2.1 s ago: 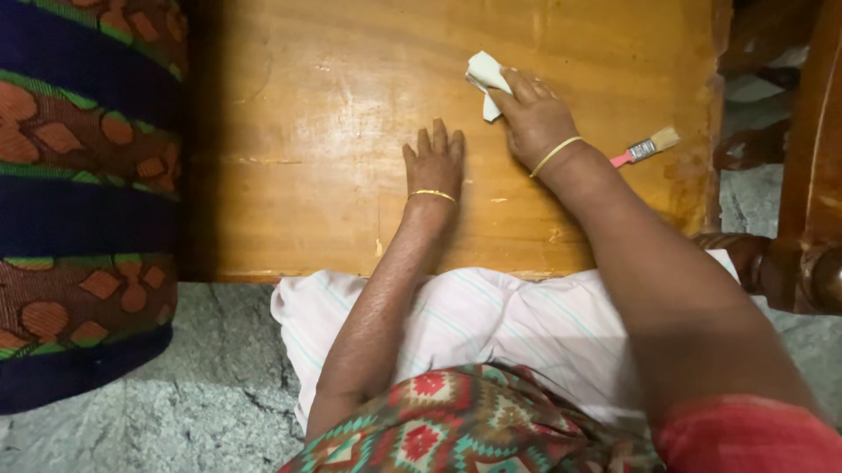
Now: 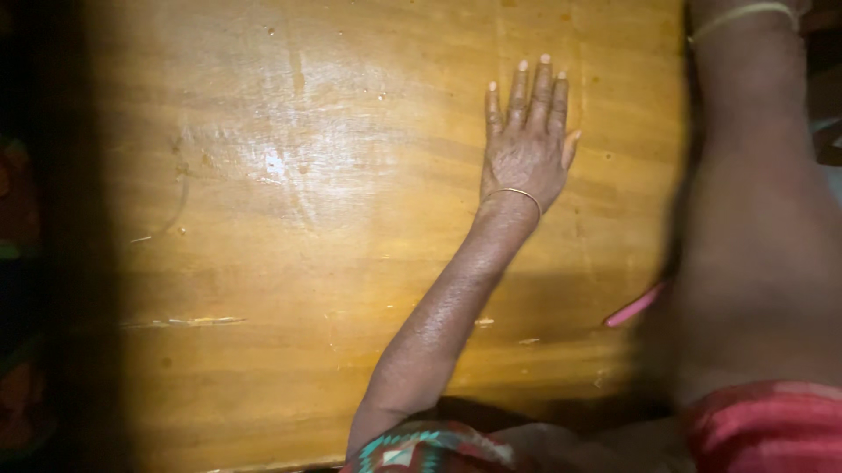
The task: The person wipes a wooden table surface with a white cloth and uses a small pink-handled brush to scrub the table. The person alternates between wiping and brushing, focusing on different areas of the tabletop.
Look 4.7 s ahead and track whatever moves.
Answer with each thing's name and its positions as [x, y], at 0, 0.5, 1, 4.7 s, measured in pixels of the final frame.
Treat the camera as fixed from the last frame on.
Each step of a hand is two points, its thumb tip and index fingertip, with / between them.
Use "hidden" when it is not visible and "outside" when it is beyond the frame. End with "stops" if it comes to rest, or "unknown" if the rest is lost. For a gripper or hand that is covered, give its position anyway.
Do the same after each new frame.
white cloth: hidden [532, 70] [694, 37] hidden
left hand: [576, 132]/[558, 71] [525, 125]/[534, 46] [539, 128]/[535, 55] [582, 134]/[574, 90]

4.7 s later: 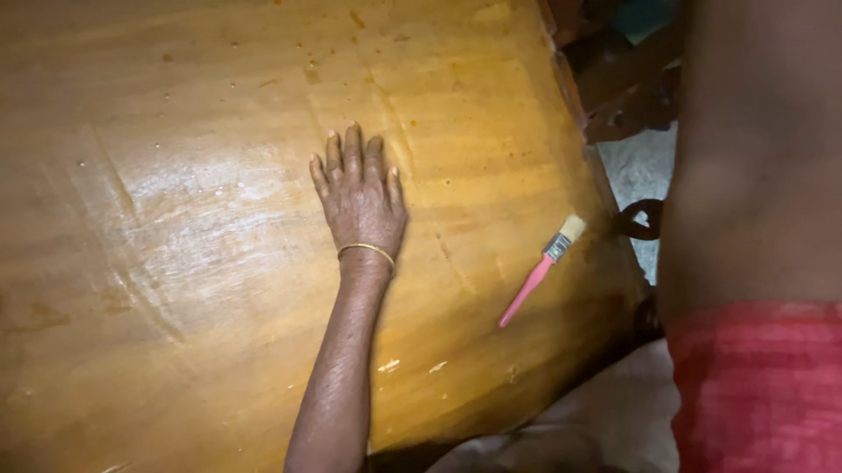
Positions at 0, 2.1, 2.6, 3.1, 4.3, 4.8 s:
white cloth: hidden hidden hidden hidden [565, 309] [481, 366]
left hand: [395, 173]/[375, 140] [392, 171]/[375, 138] [387, 186]/[367, 152] [463, 445]/[454, 414] [377, 390]/[364, 357] [373, 395]/[365, 367]

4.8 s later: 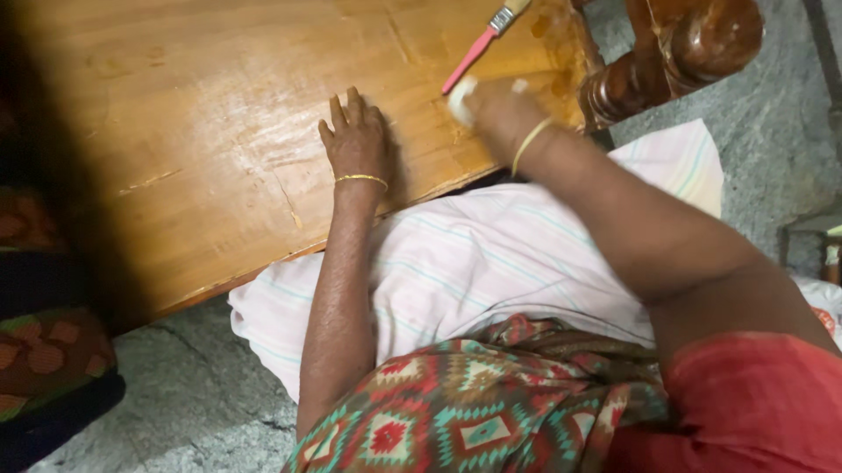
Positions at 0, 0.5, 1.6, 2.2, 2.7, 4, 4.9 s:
white cloth: [464, 100] [533, 51] [407, 110] [400, 106] [435, 109] [318, 99] [314, 108]
small pink-handled brush: [485, 39] [485, 39] [500, 18] [428, 31] [416, 37] [463, 14] [428, 112]
left hand: [376, 132]/[368, 105] [383, 131]/[369, 105] [385, 121]/[361, 79] [411, 136]/[390, 85] [429, 137]/[447, 99] [315, 120]/[318, 80] [318, 129]/[319, 85]
right hand: [486, 129]/[471, 111] [549, 73]/[548, 47] [447, 79]/[447, 62] [458, 56]/[449, 36] [425, 39]/[436, 33] [455, 18]/[455, 12] [414, 125]/[417, 117]

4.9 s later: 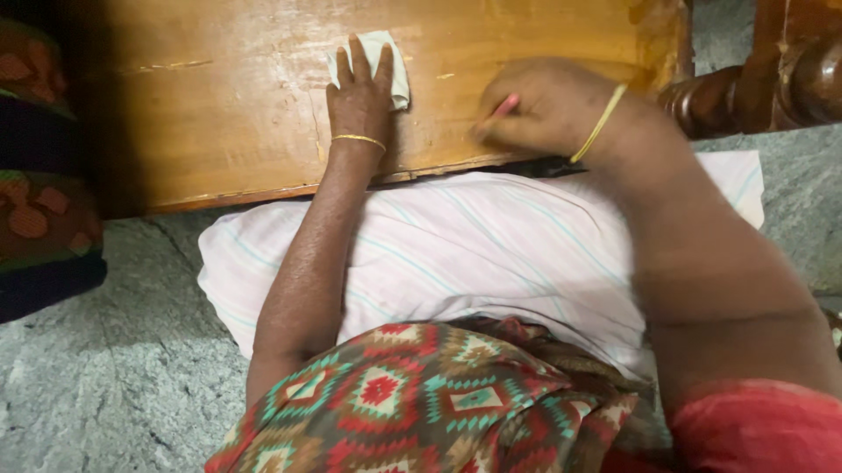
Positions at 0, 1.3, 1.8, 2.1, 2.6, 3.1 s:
small pink-handled brush: [503, 109] hidden outside [457, 7] [414, 37] hidden
right hand: [487, 126]/[491, 115] outside outside unknown

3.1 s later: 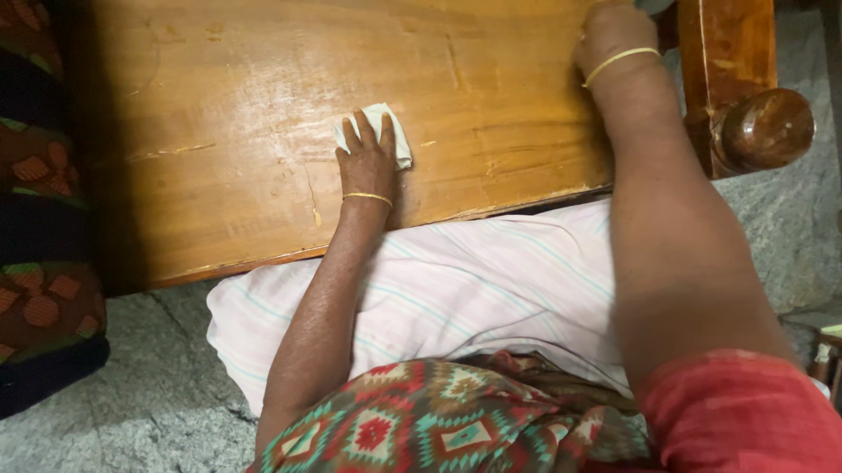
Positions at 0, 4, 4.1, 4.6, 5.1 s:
white cloth: [375, 133] [185, 166] [164, 167] [92, 121] outside
small pink-handled brush: hidden hidden [569, 113] [544, 98] [505, 50]
left hand: [378, 152]/[383, 113] [182, 170]/[168, 172] [162, 167]/[147, 171] [95, 123]/[73, 127] outside

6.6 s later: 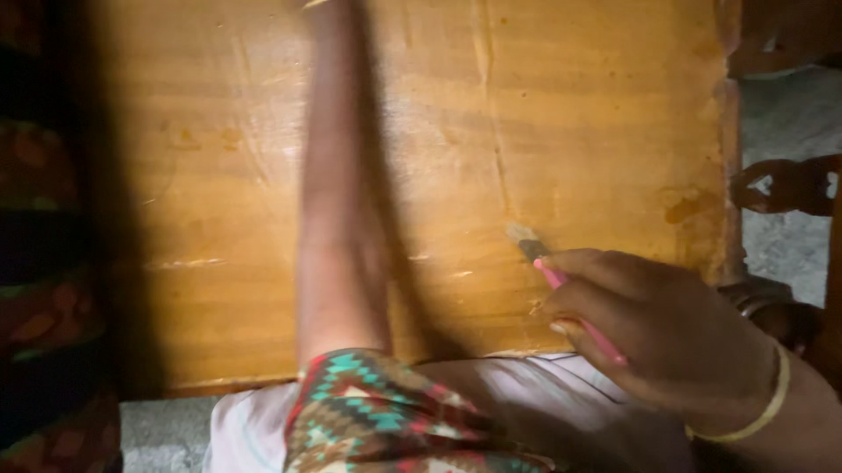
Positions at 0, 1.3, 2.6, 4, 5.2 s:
white cloth: hidden [219, 193] [455, 229] [519, 243] [467, 236]
small pink-handled brush: [560, 285] [606, 313] [494, 294] [420, 200] [453, 216]
left hand: outside [225, 195]/[204, 179] [429, 206]/[457, 201] [432, 217]/[431, 185] [451, 238]/[462, 218]
right hand: [567, 337]/[555, 304] [583, 327]/[594, 307] [476, 299]/[468, 284] [509, 299]/[482, 280] [517, 284]/[466, 266]

